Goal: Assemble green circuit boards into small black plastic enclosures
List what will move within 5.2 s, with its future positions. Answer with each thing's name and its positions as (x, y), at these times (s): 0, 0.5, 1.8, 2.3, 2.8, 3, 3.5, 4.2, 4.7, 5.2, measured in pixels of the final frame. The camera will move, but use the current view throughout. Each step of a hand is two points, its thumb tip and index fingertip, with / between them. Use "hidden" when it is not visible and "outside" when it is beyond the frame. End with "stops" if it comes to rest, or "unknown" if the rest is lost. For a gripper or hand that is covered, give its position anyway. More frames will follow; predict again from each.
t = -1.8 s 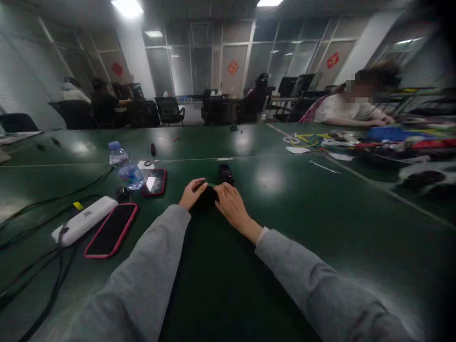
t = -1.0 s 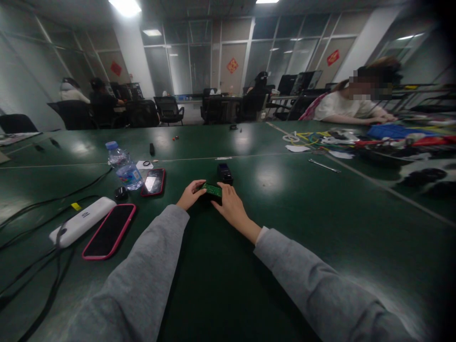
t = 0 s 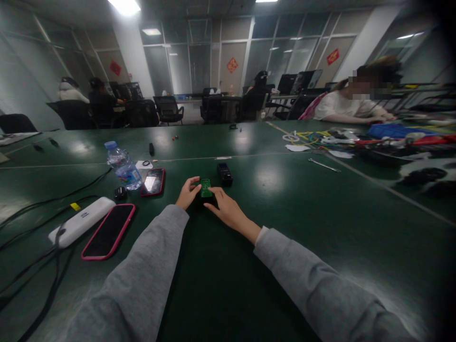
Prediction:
small black plastic enclosure: (207, 195) (207, 194) (206, 193) (205, 192) (203, 188) stops
left hand: (201, 185)/(199, 178) (203, 189)/(201, 178) (211, 199)/(205, 176) (212, 204)/(205, 175) (210, 198)/(201, 175) stops
right hand: (207, 204)/(208, 190) (207, 204)/(209, 189) (220, 188)/(223, 177) (220, 187)/(222, 178) (223, 186)/(228, 177) (223, 187)/(227, 175) (224, 188)/(225, 175) (224, 190)/(226, 175) (226, 186)/(233, 173) (230, 183)/(238, 174)

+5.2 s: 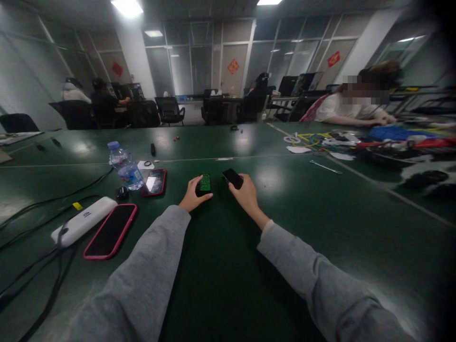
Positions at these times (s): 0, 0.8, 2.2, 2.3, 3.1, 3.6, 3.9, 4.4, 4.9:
small black plastic enclosure: (233, 179) (228, 181) (222, 186) stops
right hand: (232, 184)/(239, 175) (232, 181)/(235, 178) (230, 184)/(227, 175) (228, 183)/(228, 175) (225, 184)/(224, 175) (225, 184)/(224, 175) (226, 184)/(224, 175) (224, 185)/(224, 175) (222, 187)/(225, 175)

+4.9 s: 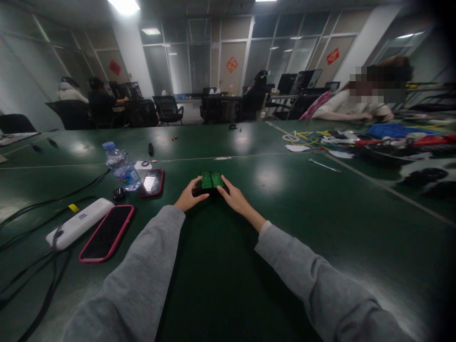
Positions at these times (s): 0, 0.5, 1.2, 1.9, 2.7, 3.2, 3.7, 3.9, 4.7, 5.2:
small black plastic enclosure: (205, 187) (205, 186) (205, 187) (207, 187) (203, 185) (211, 229) stops
small black plastic enclosure: (217, 185) (218, 186) (217, 186) (216, 186) (218, 186) (219, 185) (218, 185) (212, 180) (203, 173) (211, 172)
green circuit board with small display: (206, 181) (206, 181) (206, 180) (205, 179) (203, 181) (210, 214) stops
left hand: (208, 196)/(202, 177) (206, 191)/(201, 177) (205, 191)/(202, 179) (206, 191)/(209, 183) (207, 195)/(210, 191) (200, 188)/(205, 183) (201, 184)/(205, 185) (194, 176)/(201, 178) (210, 175)/(199, 166) (216, 177)/(204, 160)
right hand: (219, 187)/(222, 175) (225, 182)/(224, 173) (216, 191)/(219, 176) (213, 196)/(219, 177) (214, 193)/(220, 179) (216, 190)/(221, 179) (219, 191)/(222, 178) (216, 186)/(217, 176) (211, 177)/(209, 174) (218, 174)/(214, 176)

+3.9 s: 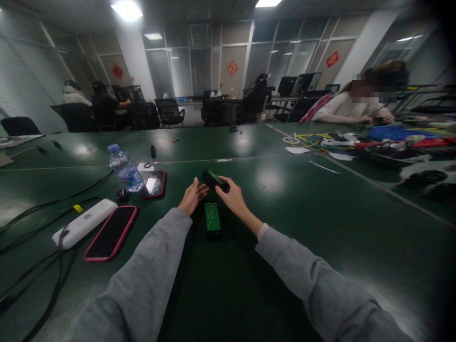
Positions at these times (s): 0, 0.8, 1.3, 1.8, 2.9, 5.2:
small black plastic enclosure: (214, 181) (205, 175) (212, 174) (208, 171) (197, 178) (208, 178)
green circuit board with small display: (217, 178) hidden hidden (222, 178) (238, 175) (238, 175)
left hand: (196, 178)/(203, 180) (211, 177)/(200, 168) (217, 179)/(206, 161) (209, 171)/(201, 160) (196, 175)/(196, 172) unknown
right hand: (217, 187)/(219, 177) (212, 178)/(210, 176) (219, 176)/(215, 177) (218, 178)/(219, 176) (236, 174)/(235, 173) (207, 187)/(213, 172)

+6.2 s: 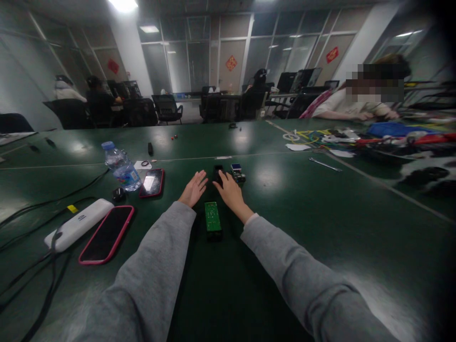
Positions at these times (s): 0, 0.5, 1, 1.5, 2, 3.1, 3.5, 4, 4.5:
small black plastic enclosure: (214, 233) (214, 233) (214, 233) (214, 233) (214, 233) (209, 229) (207, 200) (204, 187) (206, 186)
small black plastic enclosure: (218, 175) (220, 176) (220, 176) (220, 176) (227, 172) (230, 173) stops
green circuit board with small display: (212, 217) (212, 217) (212, 217) (212, 217) (212, 217) (210, 216) (209, 196) hidden hidden
green circuit board with small display: (238, 173) (238, 169) (240, 171) (247, 170) stops
left hand: (198, 173)/(205, 171) (197, 173)/(205, 171) (197, 173)/(205, 171) (197, 173)/(205, 171) (197, 173)/(205, 171) (195, 174)/(203, 172) (195, 174)/(203, 173) (200, 177)/(209, 178) (205, 179)/(204, 176)
right hand: (215, 182)/(220, 171) (231, 175)/(231, 165) (241, 177)/(243, 166) (233, 173)/(237, 161) (226, 180)/(227, 169) (202, 233)/(211, 203) (205, 205)/(208, 188) (208, 187)/(209, 178) (212, 185)/(211, 179)

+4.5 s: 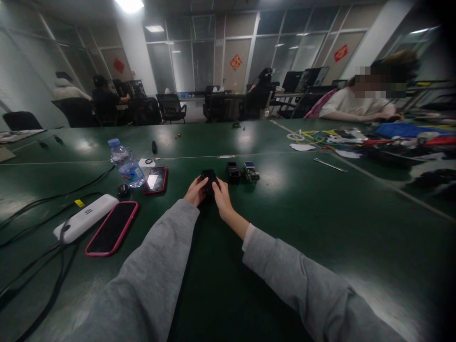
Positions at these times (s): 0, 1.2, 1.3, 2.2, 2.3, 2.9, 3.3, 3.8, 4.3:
small black plastic enclosure: (209, 184) (209, 183) (208, 183) (215, 167) stops
left hand: (208, 177)/(207, 174) (200, 172)/(208, 176) (198, 172)/(208, 175) (191, 171)/(201, 174) (189, 171)/(200, 173) (188, 171)/(202, 174) stops
right hand: (215, 183)/(214, 177) (206, 189)/(209, 177) (206, 189)/(209, 177) (215, 171)/(217, 161) (213, 172)/(214, 163) (209, 175)/(213, 166) (209, 176)/(212, 166) (209, 175)/(212, 166) (211, 171)/(212, 164)

